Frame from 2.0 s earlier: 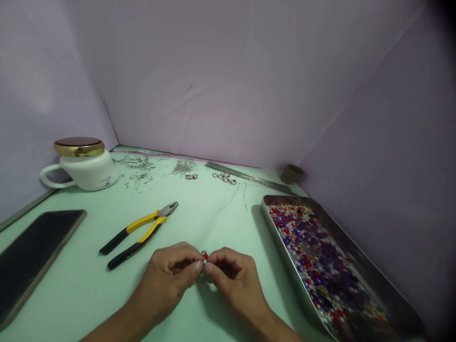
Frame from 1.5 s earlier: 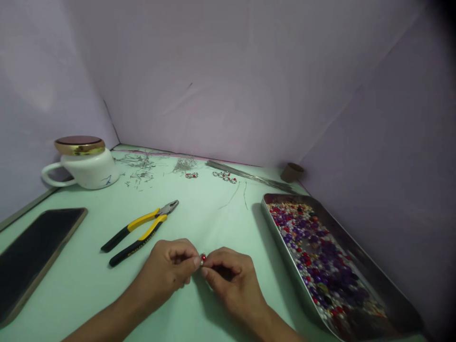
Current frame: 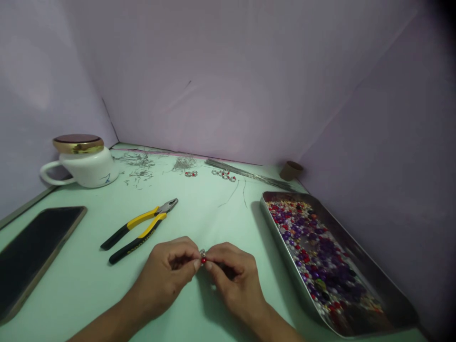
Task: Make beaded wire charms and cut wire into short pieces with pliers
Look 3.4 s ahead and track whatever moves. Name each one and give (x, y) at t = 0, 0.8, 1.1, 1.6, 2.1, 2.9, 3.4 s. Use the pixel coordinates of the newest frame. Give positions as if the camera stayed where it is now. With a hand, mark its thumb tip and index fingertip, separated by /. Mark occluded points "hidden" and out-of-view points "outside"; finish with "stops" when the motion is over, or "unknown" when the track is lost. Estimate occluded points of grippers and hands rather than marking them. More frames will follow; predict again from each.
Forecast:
red beaded wire charm: (203, 257) (203, 254) (202, 255) (201, 253) (204, 253) (197, 250) (198, 245)
left hand: (200, 260)/(200, 271) (202, 256)/(199, 266) (202, 258)/(199, 269) (202, 257)/(197, 265) (203, 252)/(201, 264) (199, 245)/(192, 262) (198, 239)/(190, 260)
right hand: (209, 263)/(201, 264) (205, 263)/(202, 262) (205, 262)/(203, 263) (204, 264)/(200, 267) (206, 257)/(204, 246) (215, 257)/(210, 249) (218, 259)/(202, 249)

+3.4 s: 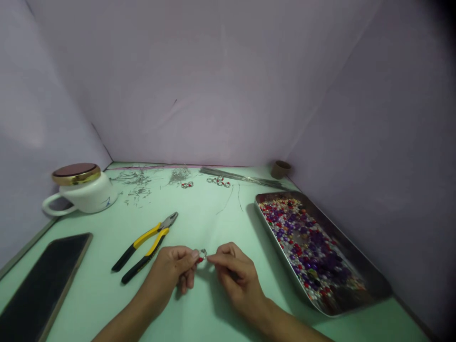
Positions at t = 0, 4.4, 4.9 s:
red beaded wire charm: (202, 256) (197, 185) (197, 185)
left hand: (201, 250)/(196, 270) (204, 272)/(207, 283) (203, 272)/(206, 283)

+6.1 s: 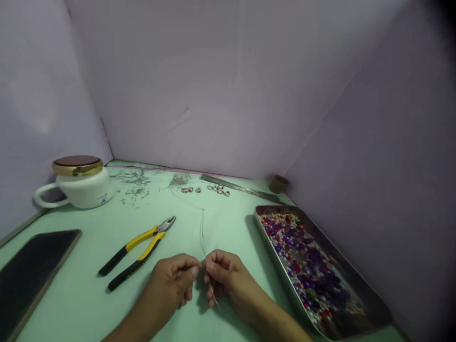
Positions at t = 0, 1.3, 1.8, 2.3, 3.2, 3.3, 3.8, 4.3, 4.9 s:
long curved thin wire: (204, 255) (195, 264) (199, 273) (200, 271) (198, 271) (198, 272) (198, 298) (194, 307) (184, 317)
thin kinked wire: (202, 211) (202, 210) (202, 210) (200, 210) (234, 215) stops
left hand: (199, 266)/(201, 277) (198, 260)/(194, 274) (199, 266)/(200, 279) (198, 269)/(199, 280) (201, 269)/(197, 278) (200, 267)/(197, 278) (205, 276)/(199, 283) (205, 278)/(200, 287) (204, 281)/(200, 291)
right hand: (205, 259)/(207, 270) (200, 292)/(205, 298) (238, 225)/(239, 231) (204, 214)/(207, 217) (208, 276)/(209, 279) (207, 276)/(208, 281) (205, 276)/(203, 278) (207, 276)/(201, 275) (206, 272)/(203, 279)

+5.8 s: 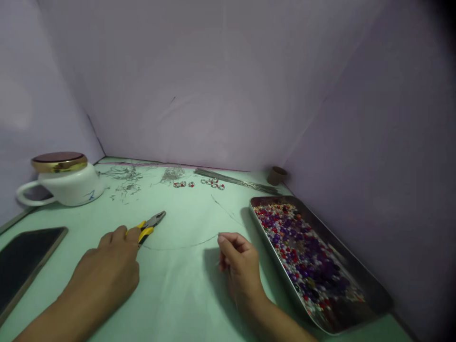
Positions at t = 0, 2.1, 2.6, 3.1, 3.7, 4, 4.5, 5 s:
yellow and black pliers: (141, 235) hidden hidden (172, 283) (172, 279) (174, 280) (170, 273) (170, 273)
long curved thin wire: (182, 247) (182, 239) (180, 243) (174, 248) (176, 239) (173, 236) (184, 231) (186, 235)
right hand: (220, 235)/(220, 239) (214, 250)/(207, 251) (216, 249)/(210, 255) (217, 250)/(211, 255) (215, 244)/(212, 249) (213, 245)/(211, 250) (213, 243)/(214, 248) (209, 241)/(209, 251)

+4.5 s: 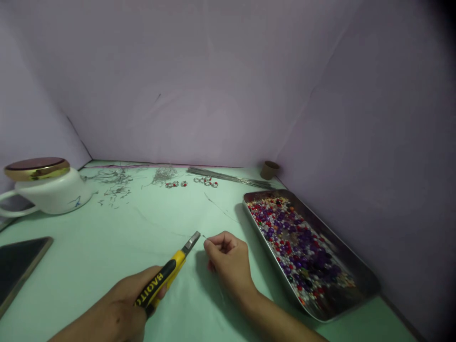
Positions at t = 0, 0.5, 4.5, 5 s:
yellow and black pliers: (165, 276) (164, 276) (122, 255) (117, 251)
long curved thin wire: (175, 233) (178, 236) (193, 224) (181, 229)
left hand: (150, 316)/(156, 300) (144, 317)/(155, 298) (111, 287)/(123, 261) (104, 280)/(119, 258)
right hand: (206, 243)/(207, 248) (202, 241)/(202, 251) (208, 242)/(212, 264) (203, 249)/(213, 270)

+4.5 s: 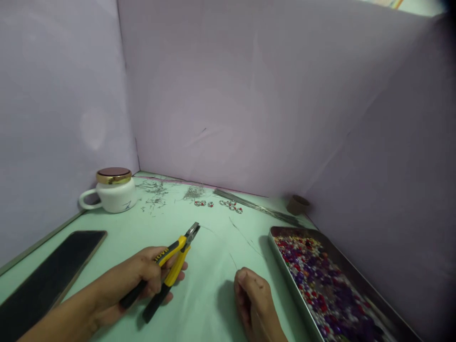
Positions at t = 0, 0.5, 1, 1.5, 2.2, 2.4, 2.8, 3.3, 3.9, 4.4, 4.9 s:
yellow and black pliers: (168, 261) (164, 256) (163, 256) (151, 255) (157, 260) (156, 259) (145, 247) (161, 265) (163, 267) (163, 262) (132, 230)
long curved thin wire: (223, 246) (215, 249) (217, 247) (226, 241) (217, 242) (215, 242) (223, 239) (218, 248) (216, 250) (213, 254) (230, 257)
left hand: (159, 288)/(169, 267) (153, 280)/(165, 263) (164, 270)/(171, 263) (143, 272)/(163, 257) (148, 280)/(165, 263) (147, 279)/(166, 265) (139, 266)/(158, 246) (151, 286)/(172, 260) (151, 291)/(172, 272) (152, 291)/(161, 273) (132, 248)/(141, 230)
right hand: (238, 269)/(239, 294) (233, 275)/(240, 301) (239, 273)/(243, 301) (244, 270)/(245, 299) (239, 272)/(241, 301) (237, 273)/(241, 302) (237, 271)/(239, 297) (232, 277)/(235, 302) (229, 279)/(231, 301) (231, 284)/(235, 304) (236, 275)/(238, 300)

